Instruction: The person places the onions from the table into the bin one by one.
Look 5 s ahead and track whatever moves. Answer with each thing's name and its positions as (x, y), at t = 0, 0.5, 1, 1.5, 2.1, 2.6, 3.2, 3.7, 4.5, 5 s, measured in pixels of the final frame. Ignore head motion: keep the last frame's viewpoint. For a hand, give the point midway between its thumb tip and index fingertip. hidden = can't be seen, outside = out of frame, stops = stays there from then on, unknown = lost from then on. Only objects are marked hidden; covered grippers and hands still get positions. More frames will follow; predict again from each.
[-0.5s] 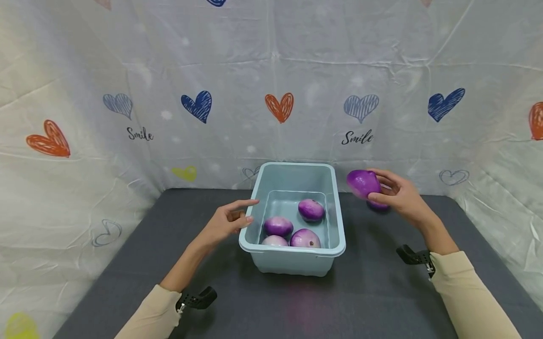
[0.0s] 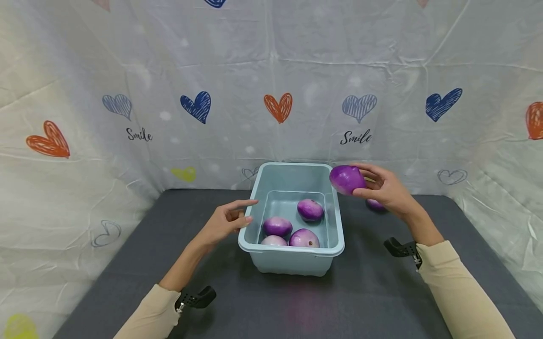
dark purple onion: (347, 180) (328, 180) (313, 180) (279, 206) stops
right hand: (333, 179) (314, 180) (300, 180) (317, 179) (346, 190) (369, 196) (383, 196) (375, 194) (360, 192) (357, 195)

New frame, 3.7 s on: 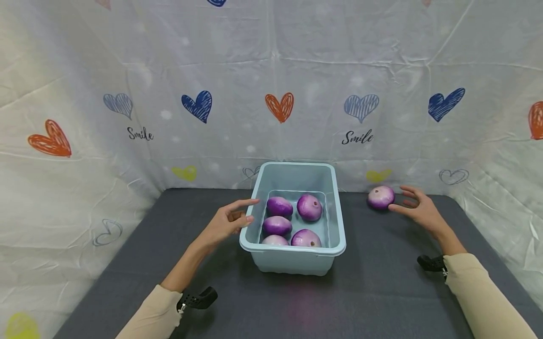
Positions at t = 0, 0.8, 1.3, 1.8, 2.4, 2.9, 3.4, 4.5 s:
pale purple and white onion: (381, 198) (380, 196) (379, 198) (383, 199) (386, 197) (385, 196) (377, 192) (331, 182)
right hand: (376, 194) (361, 192) (358, 195) (363, 194) (367, 194) (366, 193) (359, 187) (315, 180)

